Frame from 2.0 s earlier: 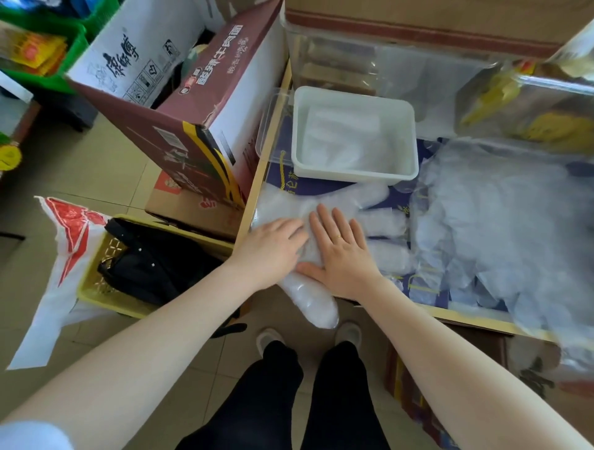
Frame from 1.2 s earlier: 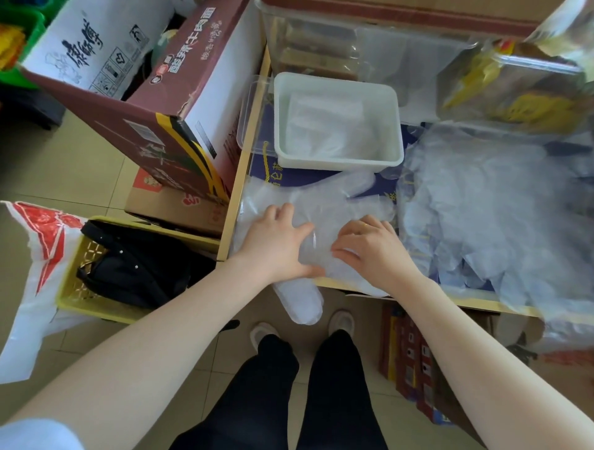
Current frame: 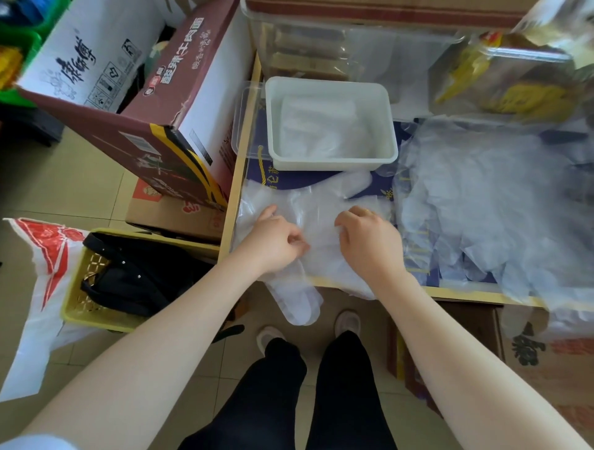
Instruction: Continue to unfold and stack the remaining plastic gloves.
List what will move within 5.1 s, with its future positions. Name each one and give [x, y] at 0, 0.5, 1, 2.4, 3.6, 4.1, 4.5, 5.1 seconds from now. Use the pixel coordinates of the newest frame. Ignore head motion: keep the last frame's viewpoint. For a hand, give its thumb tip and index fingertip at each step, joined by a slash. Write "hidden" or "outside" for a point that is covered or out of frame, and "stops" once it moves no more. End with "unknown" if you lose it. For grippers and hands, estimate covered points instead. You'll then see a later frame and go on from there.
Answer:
clear plastic glove: hidden hidden hidden [545, 199] [431, 214] [320, 237] [319, 244] hidden
left hand: [313, 239]/[307, 247] [311, 257]/[301, 203] [331, 234]/[305, 190] [515, 156]/[529, 156] [413, 164]/[430, 161] [270, 194]/[271, 205] [306, 242]/[314, 198] [482, 301]/[474, 295]
right hand: [350, 226]/[344, 229] [300, 230]/[307, 211] [393, 210]/[384, 204] outside [456, 207]/[441, 175] [354, 188]/[352, 181] [321, 259]/[335, 214] [586, 335]/[588, 335]

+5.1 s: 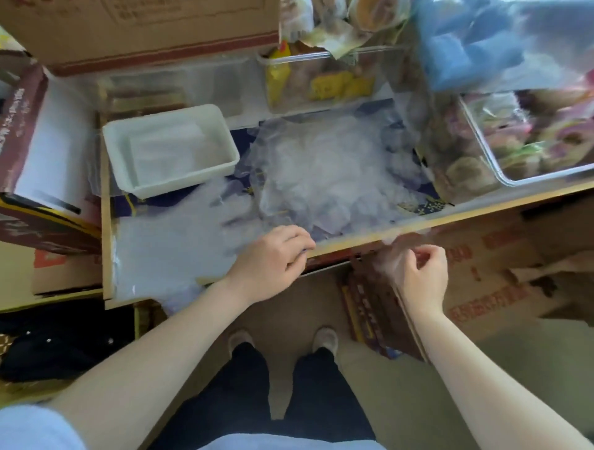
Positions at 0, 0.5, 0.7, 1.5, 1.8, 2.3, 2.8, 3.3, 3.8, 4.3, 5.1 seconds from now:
clear plastic glove: [394, 260] [393, 263] [411, 267] [379, 229] [302, 232] [202, 241] [165, 267] [192, 254] [207, 254] [207, 267] [203, 252]
left hand: [305, 250]/[311, 249] [379, 273]/[379, 276] [393, 266]/[394, 262] [363, 213]/[356, 222] [267, 204]/[261, 209] [179, 228]/[174, 227] [147, 223]/[149, 227] [140, 244]/[137, 249] [145, 227]/[146, 241] [159, 242]/[157, 234] [168, 300]/[175, 304]
right hand: [409, 249]/[413, 249] [401, 249]/[421, 248] [418, 250]/[416, 249] [408, 213]/[397, 207] [328, 211]/[345, 147] [192, 187]/[187, 202] [199, 204]/[201, 167] [194, 216]/[205, 213] [205, 203]/[210, 205] [167, 234]/[163, 222] [204, 227]/[203, 235]

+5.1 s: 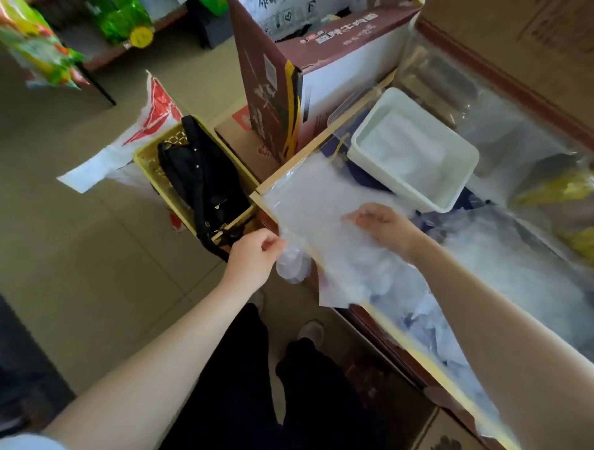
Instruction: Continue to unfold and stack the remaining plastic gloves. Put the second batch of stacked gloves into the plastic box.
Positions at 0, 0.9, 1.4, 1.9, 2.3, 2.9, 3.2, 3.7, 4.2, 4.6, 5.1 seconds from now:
stack of clear plastic gloves: [325, 218] [322, 210] [322, 208] [323, 217] [312, 186] [333, 154] [359, 151] [391, 101] [359, 146] [349, 161] [341, 172]
left hand: [284, 236]/[282, 242] [260, 191]/[286, 229] [289, 225]/[283, 248] [294, 232]/[298, 231] [285, 193]/[293, 183] [311, 143]/[318, 142] [322, 160]/[332, 151] [339, 130]/[343, 112] [309, 136]/[318, 154] [341, 151]/[343, 132] [334, 174]/[315, 173]
right hand: [358, 220]/[350, 223] [321, 183]/[329, 186] [327, 165]/[328, 165] [326, 178]/[337, 160] [321, 174]/[316, 173] [357, 200]/[356, 195] [380, 199]/[378, 191] [410, 183]/[405, 176] [413, 164]/[403, 181] [381, 175]/[406, 169] [364, 203]/[374, 184]

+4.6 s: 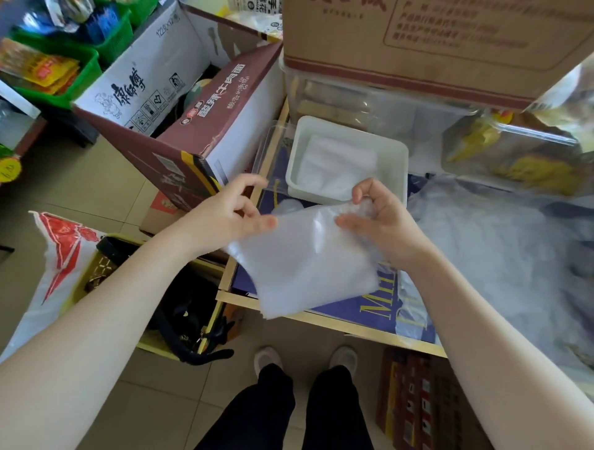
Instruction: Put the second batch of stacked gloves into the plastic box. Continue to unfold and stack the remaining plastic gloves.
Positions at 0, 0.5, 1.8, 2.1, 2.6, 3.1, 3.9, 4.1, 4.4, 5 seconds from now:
stack of clear plastic gloves: [311, 255] [305, 260] [307, 239] [305, 238] [323, 221] [356, 174] [341, 168] [337, 168] [339, 171] [357, 175]
left hand: [287, 220]/[276, 195] [291, 239]/[272, 248] [308, 205]/[299, 185] [289, 197]/[285, 184] [326, 193]/[329, 213] [332, 133]/[317, 163] [314, 181]/[319, 162] [311, 173]/[310, 168] [310, 170]/[311, 164] [396, 215]/[391, 221]
right hand: [335, 217]/[356, 203] [334, 249]/[331, 224] [312, 208]/[324, 228] [314, 197]/[315, 213] [321, 196]/[328, 198] [361, 150]/[369, 155] [362, 198]/[348, 182] [370, 191]/[359, 170] [361, 203]/[366, 173] [437, 247]/[451, 243]

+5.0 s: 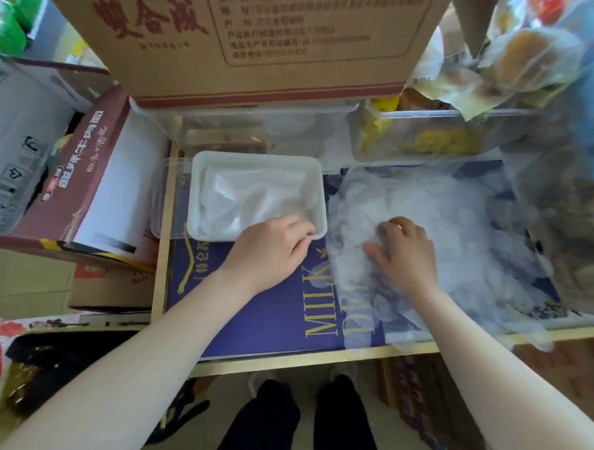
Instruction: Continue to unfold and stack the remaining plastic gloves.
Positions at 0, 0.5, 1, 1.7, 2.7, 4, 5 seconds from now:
clear plastic glove: [399, 241] [378, 239] [339, 293] [271, 314] [247, 317] [254, 318] [254, 318]
clear plastic glove: hidden hidden hidden hidden hidden [445, 257] [348, 245]
left hand: [307, 238]/[308, 240] [423, 223]/[399, 234] [333, 287]/[345, 288] [257, 324]/[252, 300] [249, 372]/[243, 370] [432, 246]/[394, 223] [344, 248]/[351, 243]
right hand: [369, 243]/[382, 233] [401, 267]/[404, 268] [348, 291]/[334, 256] [280, 278]/[288, 268] [272, 329]/[248, 320] [454, 239]/[442, 252] [422, 180]/[424, 161]

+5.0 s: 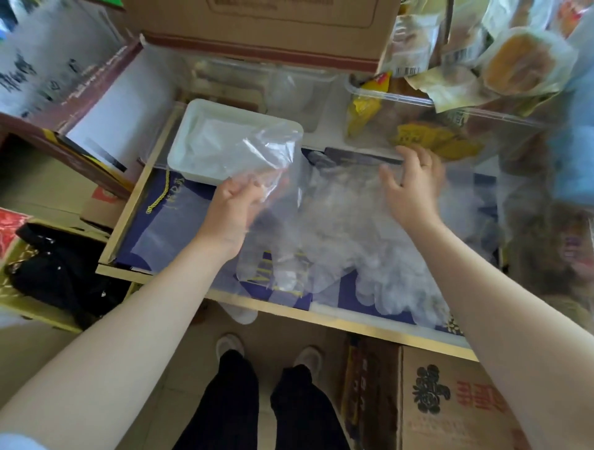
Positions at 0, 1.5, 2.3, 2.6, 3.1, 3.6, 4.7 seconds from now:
clear plastic glove: [274, 190] [192, 245] [210, 249] [213, 246] [217, 240] [212, 246] [204, 235]
left hand: [271, 194]/[275, 188] [158, 210]/[156, 231] [201, 236]/[208, 199] [206, 231]/[208, 196] [225, 237]/[220, 202] [222, 246]/[221, 202] [233, 235]/[223, 192]
right hand: [385, 165]/[396, 149] [240, 210]/[241, 214] [273, 217]/[280, 213] [236, 224]/[251, 213] [258, 224]/[254, 220] [227, 274]/[238, 264] [325, 233]/[332, 222]

